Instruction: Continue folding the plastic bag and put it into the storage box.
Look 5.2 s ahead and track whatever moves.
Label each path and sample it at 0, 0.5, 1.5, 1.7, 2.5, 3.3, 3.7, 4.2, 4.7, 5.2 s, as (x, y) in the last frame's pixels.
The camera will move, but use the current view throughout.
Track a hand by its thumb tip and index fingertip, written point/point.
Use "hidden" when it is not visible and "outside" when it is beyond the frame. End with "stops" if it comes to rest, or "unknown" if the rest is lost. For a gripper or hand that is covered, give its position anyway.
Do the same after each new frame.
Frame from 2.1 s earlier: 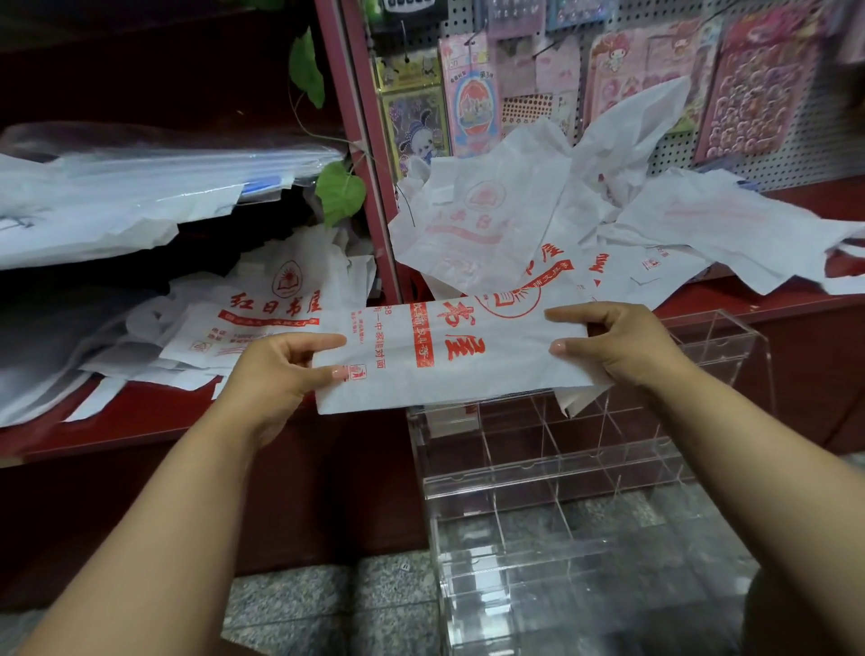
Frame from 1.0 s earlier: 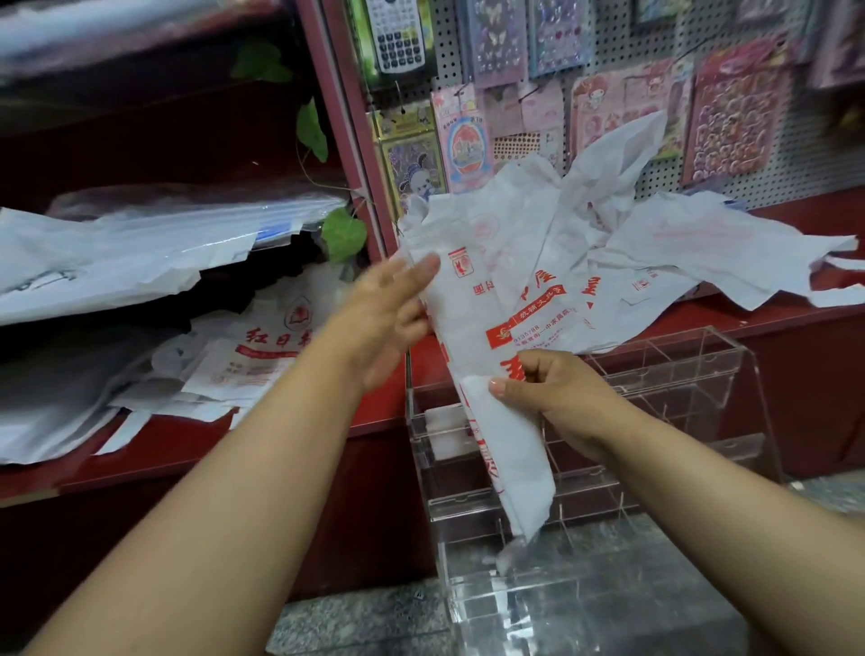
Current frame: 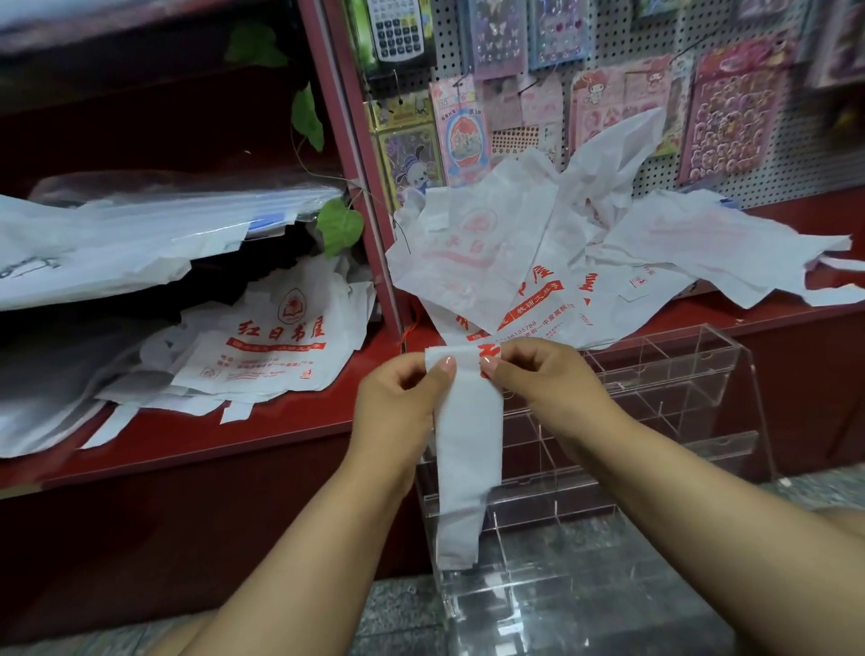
white plastic bag with red print: (466, 426) (474, 415) (449, 362) (421, 347) (466, 397) (449, 388) (457, 365) (450, 377) (465, 401) (443, 368)
left hand: (453, 358)/(460, 358) (427, 337)/(460, 347) (452, 390)/(457, 387) (432, 376)/(436, 377) (468, 431)/(461, 427) (446, 390)/(450, 402) (445, 389)/(451, 376) (452, 385)/(437, 424) (454, 382)/(439, 368) (414, 348)/(419, 353)
right hand: (481, 359)/(483, 379) (478, 388)/(479, 387) (475, 374)/(492, 354) (454, 440)/(458, 417) (467, 416)/(455, 399) (465, 426)/(459, 359) (471, 385)/(474, 390) (469, 373)/(475, 364) (472, 375)/(484, 397) (455, 340)/(453, 347)

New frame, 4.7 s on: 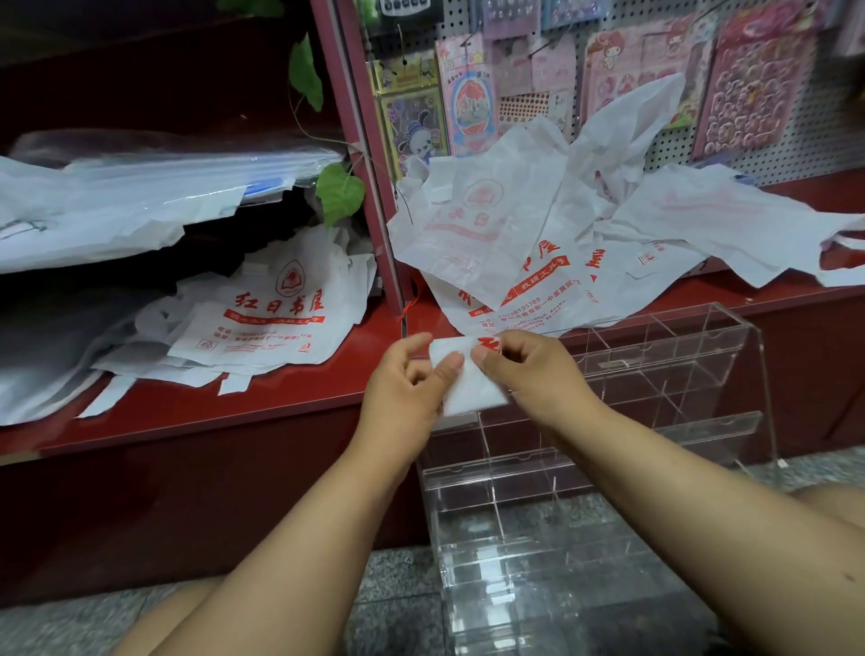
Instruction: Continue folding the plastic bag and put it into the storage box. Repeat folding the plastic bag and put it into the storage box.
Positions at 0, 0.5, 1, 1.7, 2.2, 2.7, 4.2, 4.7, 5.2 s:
white plastic bag with red print: (468, 375) (446, 341) (442, 368) (440, 387) (440, 387) (440, 387) hidden hidden hidden
white plastic bag with red print: (274, 307) (274, 307) (274, 307) (274, 307) (275, 314) (302, 329) (455, 416) (457, 372) (471, 348)
left hand: (456, 356)/(441, 341) (416, 321)/(421, 326) (416, 349)/(415, 356) (368, 333)/(362, 343) (325, 365)/(324, 357) (368, 322)/(372, 333) (364, 425)/(345, 402) (345, 368)/(347, 334) (334, 308)/(350, 335)
right hand: (475, 349)/(488, 371) (458, 313)/(457, 320) (452, 345)/(455, 353) (455, 351)/(459, 364) (459, 351)/(463, 362) (428, 358)/(434, 356) (531, 361)/(521, 369) (561, 335)/(554, 308) (590, 274)/(582, 300)

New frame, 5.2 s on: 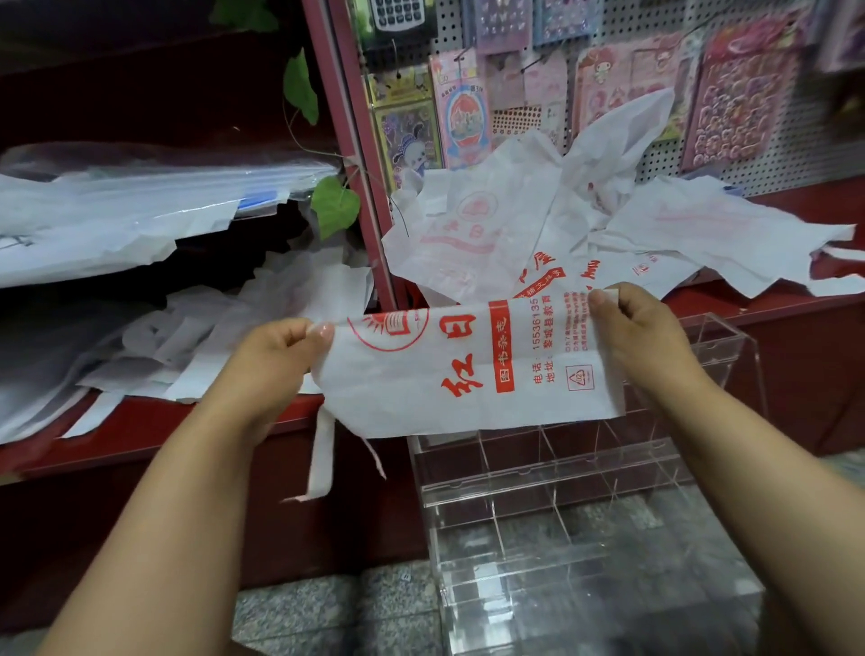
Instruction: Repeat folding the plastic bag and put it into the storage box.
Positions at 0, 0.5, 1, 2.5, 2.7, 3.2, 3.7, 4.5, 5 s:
white plastic bag with red print: (473, 365) (464, 380) (471, 378) (433, 387) (433, 401) (443, 399) (444, 398) (454, 383) (480, 403)
left hand: (330, 324)/(347, 351) (329, 337)/(331, 361) (354, 364)/(368, 355) (428, 402)/(431, 378) (449, 366)/(454, 369) (456, 360)/(459, 356) (444, 351)/(452, 347) (449, 367)/(459, 369) (448, 334)/(465, 357)
right hand: (589, 288)/(581, 313) (553, 362)/(564, 326) (566, 351)/(552, 342) (477, 277)/(475, 267) (426, 263)/(425, 228) (441, 323)/(460, 338) (439, 295)/(446, 299) (473, 366)/(469, 366) (496, 332)/(490, 342)

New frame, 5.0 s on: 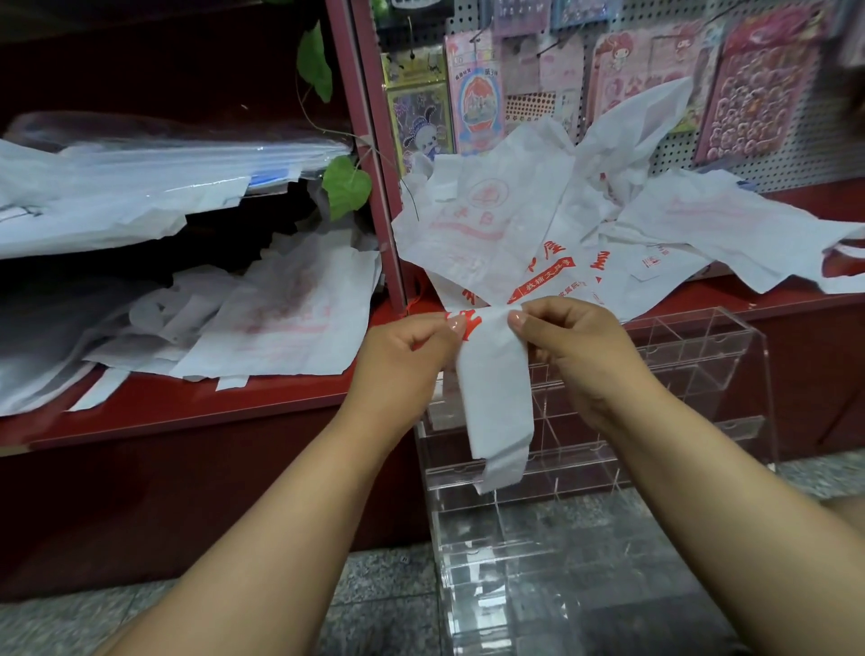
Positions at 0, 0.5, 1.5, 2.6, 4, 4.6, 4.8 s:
white plastic bag with red print: (492, 385) (486, 382) (478, 340) (472, 339) (481, 325) (490, 350) (476, 352)
left hand: (460, 317)/(477, 340) (468, 346)/(474, 312) (473, 362)/(476, 354) (472, 367)/(475, 355) (477, 348)/(485, 354) (473, 341)/(446, 323) (458, 342)/(456, 344)
right hand: (508, 316)/(503, 326) (490, 353)/(495, 351) (495, 332)/(513, 315) (494, 361)/(489, 366) (490, 350)/(494, 359) (491, 339)/(516, 365) (479, 336)/(493, 305)

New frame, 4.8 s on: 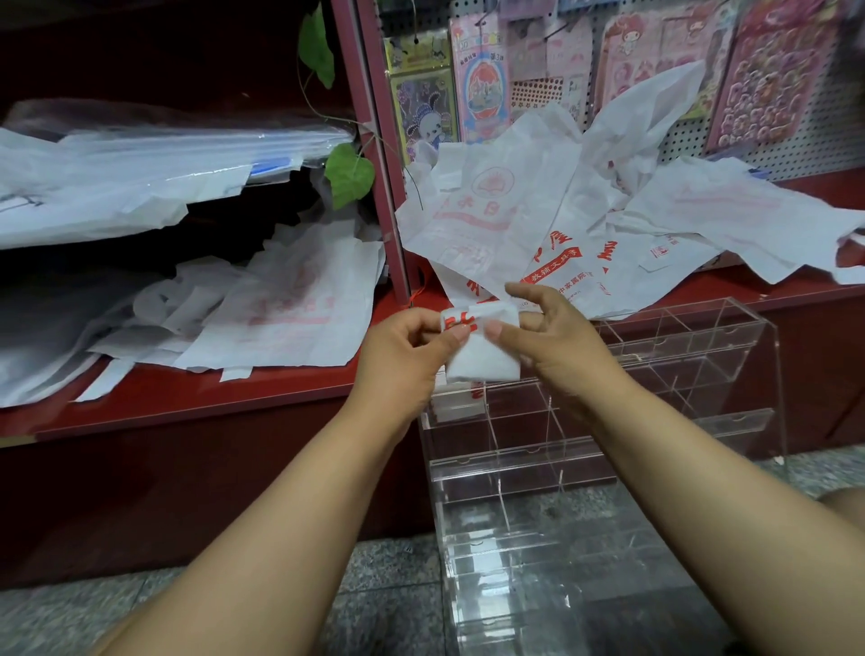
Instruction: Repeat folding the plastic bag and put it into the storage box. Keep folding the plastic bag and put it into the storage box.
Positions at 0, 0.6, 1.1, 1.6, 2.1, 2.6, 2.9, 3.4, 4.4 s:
white plastic bag with red print: (481, 342) (446, 336) (450, 363) (458, 382) (450, 384) stops
white plastic bag with faint red print: (291, 302) (291, 302) (291, 302) (291, 302) (293, 299) (317, 333) (401, 379) (454, 382) (465, 368)
white plastic bag with faint red print: hidden hidden hidden hidden hidden (248, 353) (263, 347) (333, 356) (333, 356)
left hand: (463, 333)/(461, 334) (426, 325)/(431, 331) (435, 346)/(429, 363) (444, 335)/(421, 372) (334, 354)/(321, 366) (398, 314)/(398, 328) (442, 312)/(453, 328) (353, 364)/(331, 378) (346, 320)/(360, 311)
right hand: (484, 327)/(499, 295) (461, 321)/(463, 323) (459, 346)/(465, 352) (466, 363)/(475, 368) (464, 347)/(466, 359) (447, 360)/(457, 371) (472, 366)/(475, 379) (559, 360)/(563, 376) (587, 318)/(585, 317)

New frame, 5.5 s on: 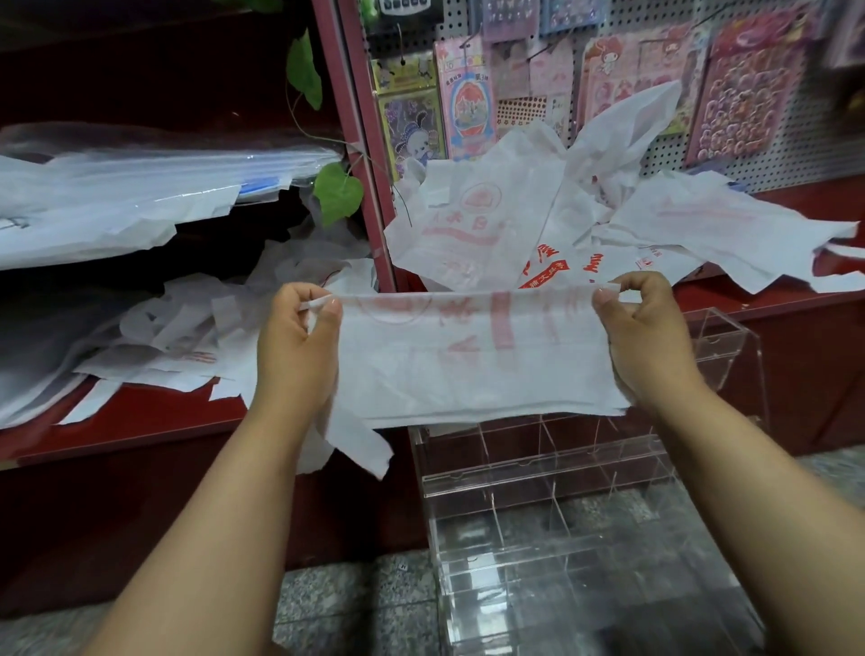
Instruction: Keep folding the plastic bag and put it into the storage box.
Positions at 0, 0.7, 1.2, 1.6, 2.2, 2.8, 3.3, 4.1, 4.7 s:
white plastic bag with faint red print: (473, 356) (463, 355) (454, 352) (449, 356) (459, 415) (437, 399) (461, 382) (488, 403) (486, 394)
left hand: (332, 296)/(331, 297) (352, 333)/(357, 322) (351, 368)/(351, 338) (334, 343)/(339, 356) (490, 371)/(486, 377) (400, 302)/(406, 301) (442, 329)/(454, 343) (451, 322)/(471, 320) (455, 357)/(466, 318)
right hand: (600, 285)/(608, 282) (560, 346)/(555, 329) (554, 352)/(553, 311) (557, 327)/(564, 328) (458, 261)/(460, 251) (456, 412)/(472, 422) (470, 381)/(483, 395) (498, 330)/(495, 333) (488, 357)/(501, 366)

